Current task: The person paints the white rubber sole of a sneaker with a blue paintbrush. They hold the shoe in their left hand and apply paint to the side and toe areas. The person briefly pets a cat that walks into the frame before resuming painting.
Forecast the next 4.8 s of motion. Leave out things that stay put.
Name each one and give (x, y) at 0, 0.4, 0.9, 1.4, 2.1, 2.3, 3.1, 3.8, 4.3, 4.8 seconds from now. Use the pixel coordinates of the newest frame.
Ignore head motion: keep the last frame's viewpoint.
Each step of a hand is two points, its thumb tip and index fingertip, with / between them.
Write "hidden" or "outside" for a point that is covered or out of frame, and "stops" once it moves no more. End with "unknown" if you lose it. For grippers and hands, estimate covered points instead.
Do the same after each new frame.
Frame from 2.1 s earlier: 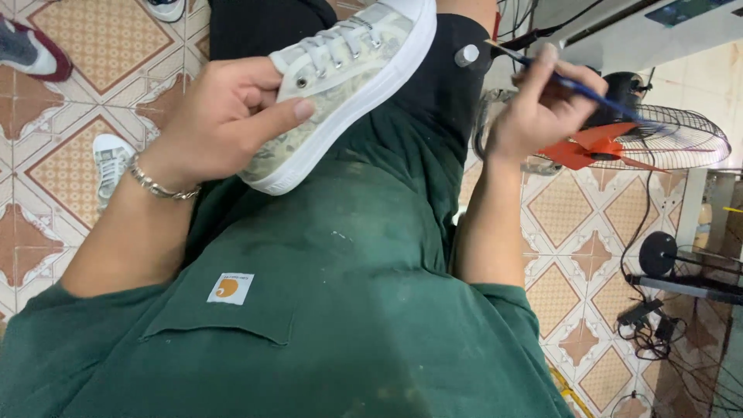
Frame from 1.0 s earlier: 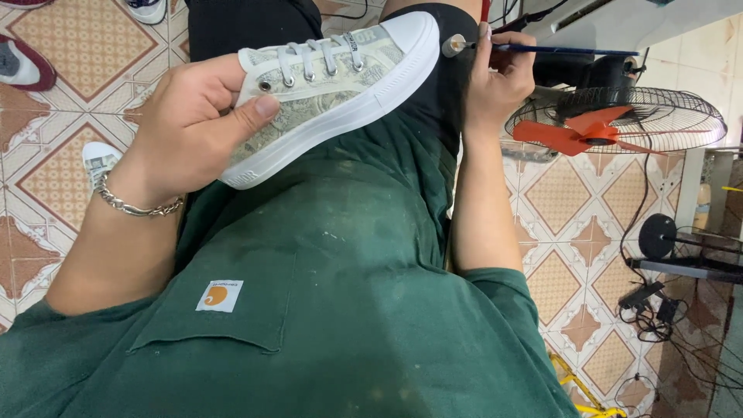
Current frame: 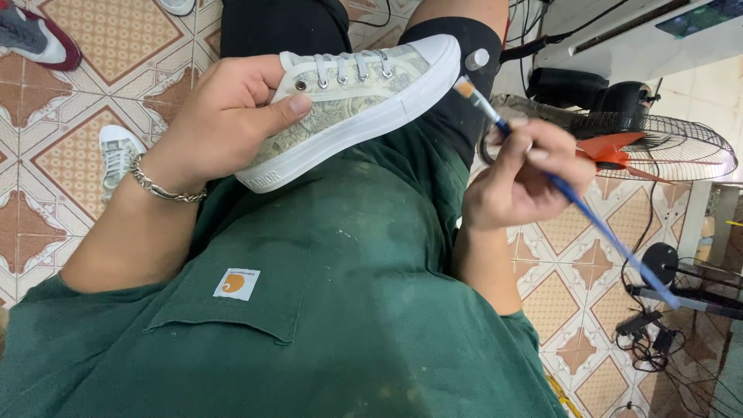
white and grey patterned sneaker: (348, 102) (345, 98) (342, 97) (344, 93) (343, 96) (345, 98) (345, 100) (349, 102) (346, 98) (343, 75)
blue paintbrush: (563, 188) (466, 248) (464, 248) (468, 240) (481, 241) (517, 224) (484, 253) (490, 242) (463, 256) (602, 149)
left hand: (313, 98)/(330, 90) (310, 93)/(318, 97) (309, 93)/(300, 107) (309, 93)/(276, 115) (306, 97)/(276, 119) (305, 100)/(308, 106) (305, 105)/(288, 122) (307, 113)/(280, 126) (306, 113)/(273, 125) (291, 109)/(313, 122)
right hand: (519, 136)/(533, 156) (421, 193)/(431, 205) (415, 202)/(427, 202) (429, 176)/(438, 193) (432, 178)/(440, 195) (469, 163)/(481, 186) (439, 188)/(449, 203) (451, 182)/(459, 194) (422, 190)/(433, 202) (573, 95)/(578, 113)

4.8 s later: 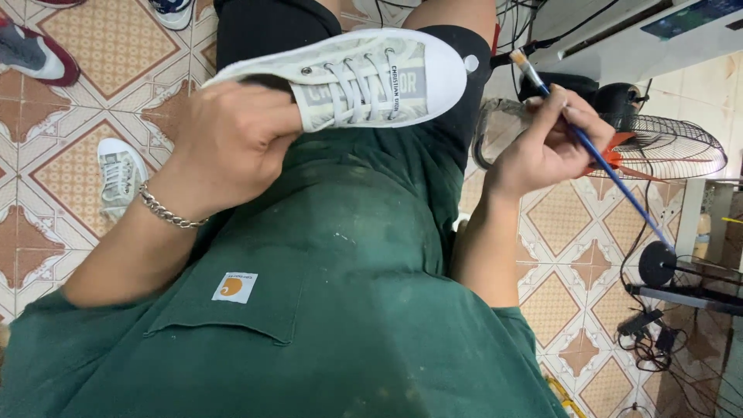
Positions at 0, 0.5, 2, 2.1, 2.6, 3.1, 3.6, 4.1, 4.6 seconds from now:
white and grey patterned sneaker: (337, 84) (305, 70) (306, 111) (304, 109) (309, 112) (308, 107) (306, 103) stops
blue paintbrush: (590, 149) (575, 98) (568, 152) (545, 180) (523, 193) (493, 231) (467, 251) (506, 233) (491, 245)
left hand: (287, 117)/(309, 129) (324, 125)/(311, 95) (307, 83)/(297, 90) (306, 81)/(295, 91) (299, 80)/(293, 93) (294, 77)/(293, 82) (292, 71)/(292, 80) stops
right hand: (560, 97)/(566, 114) (531, 68)/(539, 75) (541, 114)/(548, 131) (509, 139)/(524, 162) (482, 150)/(498, 174) (443, 174)/(449, 194) (414, 203)/(425, 211) (461, 176)/(470, 194) (438, 183)/(451, 207)

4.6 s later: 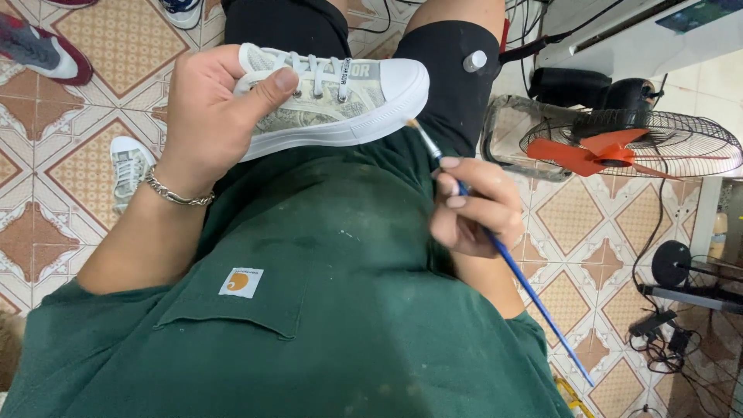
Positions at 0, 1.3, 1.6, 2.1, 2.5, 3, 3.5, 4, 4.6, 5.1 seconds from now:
white and grey patterned sneaker: (313, 99) (309, 89) (298, 93) (291, 85) (291, 86) (292, 91) (296, 85) (293, 84) (295, 98) (288, 98)
blue paintbrush: (497, 244) (523, 250) (542, 230) (475, 276) (492, 268) (498, 272) (461, 290) (494, 258) (532, 249) (529, 254)
left hand: (298, 73)/(300, 73) (291, 73)/(292, 68) (302, 86)/(288, 79) (294, 75)/(279, 78) (293, 78)/(276, 81) (284, 81)/(273, 79) (285, 75)/(275, 79) (285, 75)/(269, 84) (281, 97)/(270, 90) (278, 98)/(248, 100)
right hand: (444, 181)/(456, 206) (482, 195)/(494, 217) (480, 190)/(500, 209) (417, 233)/(429, 234) (434, 227)/(448, 231) (436, 232)/(450, 241) (405, 241)/(418, 242) (441, 220)/(457, 224) (463, 209)/(480, 226) (456, 210)/(471, 227)

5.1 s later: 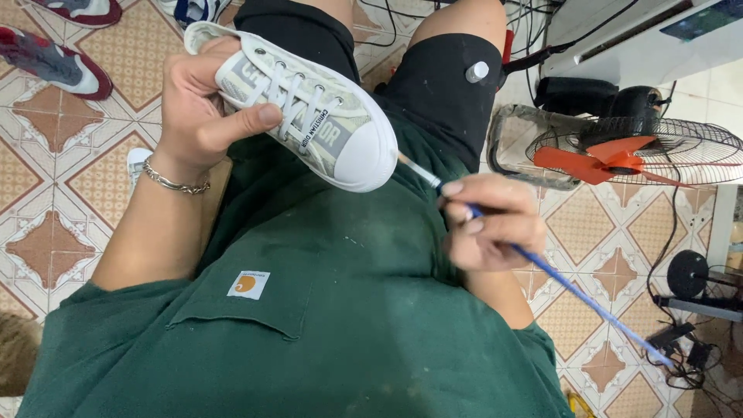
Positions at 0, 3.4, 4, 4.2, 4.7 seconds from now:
white and grey patterned sneaker: (295, 107) (270, 40) (252, 68) (257, 69) (263, 77)
blue paintbrush: (529, 257) (598, 158) (554, 88) (552, 86) (576, 97)
left hand: (285, 107)/(257, 110) (226, 48)/(219, 17) (242, 49)/(189, 69) (253, 53)/(199, 76) (252, 40)/(206, 72)
right hand: (456, 213)/(472, 230) (573, 133)/(586, 140) (518, 76)/(517, 70) (514, 73)/(514, 68) (539, 76)/(545, 75)

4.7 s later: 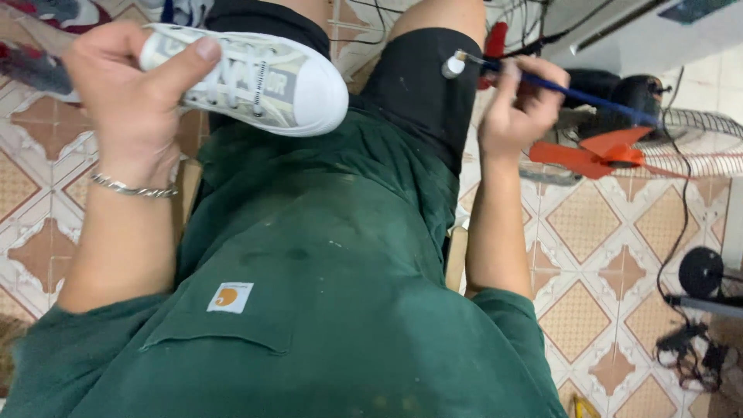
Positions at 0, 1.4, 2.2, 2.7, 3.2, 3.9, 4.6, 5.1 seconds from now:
white and grey patterned sneaker: (230, 77) (242, 101) (222, 89) (230, 101) (228, 111) (228, 121) (225, 124) (220, 122)
blue paintbrush: (555, 87) (466, 248) (476, 209) (476, 179) (474, 184) (469, 170) (468, 163) (463, 171)
left hand: (216, 40)/(169, 73) (221, 69)/(173, 89) (228, 69)/(125, 93) (236, 82)/(134, 102) (234, 94)/(121, 107) (240, 106)/(122, 110) (249, 120)/(124, 109) (251, 118)/(124, 106)
right hand: (516, 66)/(522, 65) (407, 233)/(430, 238) (413, 175)/(439, 191) (423, 158)/(447, 171) (405, 169)/(430, 181) (404, 161)/(429, 171) (402, 153)/(426, 162) (391, 166)/(416, 170)

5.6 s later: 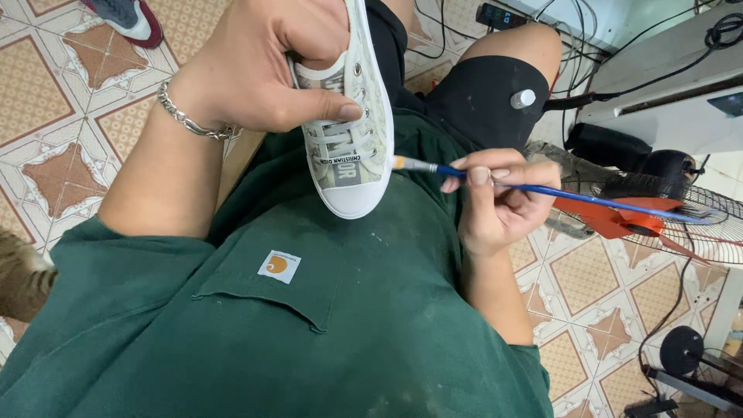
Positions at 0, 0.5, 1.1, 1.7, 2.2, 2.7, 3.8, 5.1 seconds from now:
white and grey patterned sneaker: (342, 99) (344, 100) (345, 99) (347, 103) (350, 106) (351, 107) (350, 110) outside
blue paintbrush: (550, 192) (555, 197) (555, 197) (549, 190) (550, 184) (552, 185) (547, 181) (617, 144)
left hand: (372, 107)/(277, 61) (375, 113)/(281, 56) (379, 115)/(288, 53) (377, 122)/(292, 63) (380, 127)/(300, 67) (381, 135)/(306, 71) (381, 137)/(301, 66) outside
right hand: (480, 165)/(504, 180) (477, 178)/(505, 189) (481, 175)/(504, 185) (486, 165)/(510, 180) (481, 159)/(504, 173) (481, 157)/(505, 171) (488, 154)/(511, 169) (588, 111)/(587, 121)

